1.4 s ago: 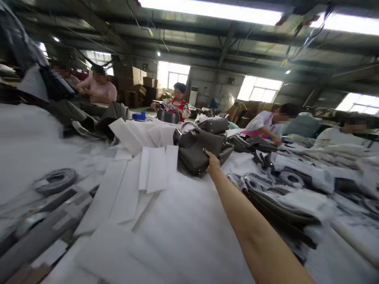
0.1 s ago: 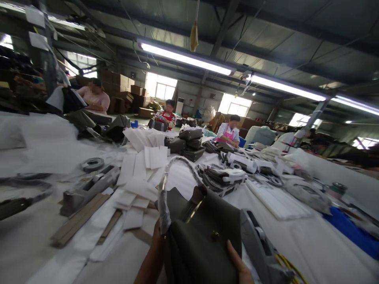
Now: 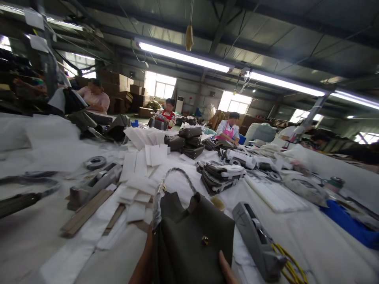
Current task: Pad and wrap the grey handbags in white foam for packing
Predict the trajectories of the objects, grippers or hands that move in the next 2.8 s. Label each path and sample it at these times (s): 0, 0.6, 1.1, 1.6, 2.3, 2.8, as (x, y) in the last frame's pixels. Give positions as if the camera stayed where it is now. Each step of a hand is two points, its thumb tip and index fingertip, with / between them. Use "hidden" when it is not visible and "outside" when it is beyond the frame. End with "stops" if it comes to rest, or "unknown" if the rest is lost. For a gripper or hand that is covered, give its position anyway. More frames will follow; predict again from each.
grey handbag: (195, 235) (177, 255) (190, 258) (183, 256) (187, 252) (187, 258)

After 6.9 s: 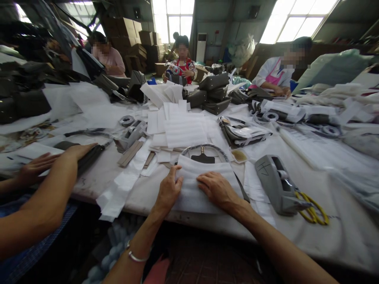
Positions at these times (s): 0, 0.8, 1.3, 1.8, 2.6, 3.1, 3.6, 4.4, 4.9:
thin white foam sheet: (204, 185) (204, 182) (204, 177) (205, 179) (205, 179) (204, 179) (204, 178) (204, 187) (201, 185)
left hand: (181, 177)/(181, 168) (200, 181)/(206, 181) (198, 182)/(203, 182) (201, 189)/(204, 186) (197, 190)/(202, 187) (196, 190)/(202, 187) (203, 193)/(204, 189) (199, 184)/(205, 180) (198, 173)/(199, 173)
right hand: (199, 185)/(196, 182) (201, 186)/(199, 182) (208, 188)/(202, 190) (208, 189)/(209, 191) unknown

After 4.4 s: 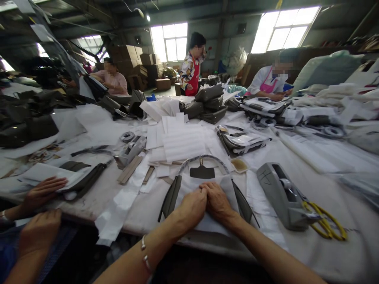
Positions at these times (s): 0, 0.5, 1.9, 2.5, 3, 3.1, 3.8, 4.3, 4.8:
thin white foam sheet: (205, 203) (202, 200) (203, 203) (206, 207) (204, 213) (204, 213) (205, 209) stops
left hand: (200, 199)/(206, 195) (198, 187)/(200, 187) (198, 181)/(196, 185) (198, 181)/(196, 184) (186, 186)/(194, 183) (191, 188)/(200, 190) (201, 217)/(208, 206) (206, 226)/(209, 208) (210, 223)/(213, 210)
right hand: (204, 192)/(199, 190) (207, 188)/(202, 188) (206, 179)/(207, 185) (213, 170)/(210, 168) (203, 180)/(210, 191) (202, 183)/(209, 191) stops

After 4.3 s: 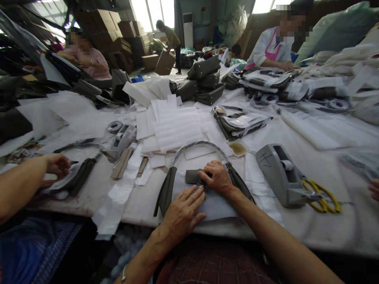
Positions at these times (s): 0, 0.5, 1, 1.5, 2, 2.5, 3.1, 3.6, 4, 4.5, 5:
grey handbag: (200, 191) (201, 190) (200, 193) (201, 191) (199, 193) (198, 192) (199, 187) (198, 189) (201, 192) (195, 190) (187, 191)
thin white foam sheet: (203, 197) (205, 198) (206, 199) (205, 194) (208, 198) (204, 199) (203, 196) (203, 197) (211, 200) (205, 196) (196, 195)
left hand: (204, 214)/(207, 196) (208, 210)/(210, 197) (205, 210)/(209, 201) (200, 210)/(209, 199) (202, 213)/(206, 205) (205, 213)/(204, 207) (181, 204)/(190, 199) (219, 197)/(214, 175) (216, 196)/(209, 172) stops
right hand: (199, 172)/(206, 179) (200, 172)/(205, 178) (202, 190)/(199, 191) (206, 201)/(201, 196) (204, 202)/(196, 195) (203, 197)/(203, 197) (198, 193)/(197, 187) (201, 195)/(194, 176) (210, 175)/(206, 176) (200, 178)/(197, 170) (153, 157)/(148, 142)

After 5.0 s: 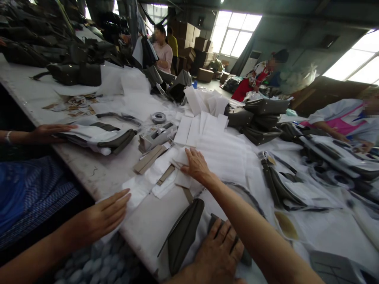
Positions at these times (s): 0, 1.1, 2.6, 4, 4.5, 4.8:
grey handbag: (204, 241) (222, 253) (234, 262) (227, 259) (227, 263) (226, 260)
thin white foam sheet: (216, 256) outside (236, 282) (227, 276) (226, 281) (226, 277)
thick white foam pad: (182, 158) outside (237, 276) (228, 267) (230, 271) (232, 272)
left hand: outside/(244, 239) (241, 270)/(243, 239) outside outside/(234, 268) outside/(235, 283) outside/(238, 281)
right hand: (182, 169)/(185, 151) outside outside/(224, 257) outside/(233, 264) outside/(235, 270) outside/(244, 282)

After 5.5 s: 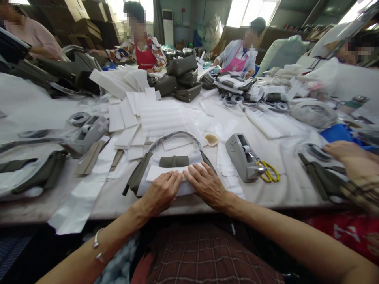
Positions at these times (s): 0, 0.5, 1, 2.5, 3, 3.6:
grey handbag: (172, 172) (168, 171) (169, 170) (166, 168) stops
thin white foam sheet: (174, 177) (169, 178) (172, 182) (156, 173) (154, 169) (151, 170)
thick white foam pad: (176, 174) (172, 176) (174, 173) (169, 166) stops
narrow white foam strip: hidden (223, 161) (223, 155) (221, 189) (224, 161) (226, 167)
left hand: (175, 190)/(183, 177) (180, 182)/(185, 174) (174, 183)/(186, 174) (168, 172)/(170, 160) stops
right hand: (192, 184)/(183, 173) (193, 179)/(189, 167) (204, 145)/(207, 139) (226, 189)/(224, 188) (224, 167)/(219, 162) (226, 170)/(222, 165)

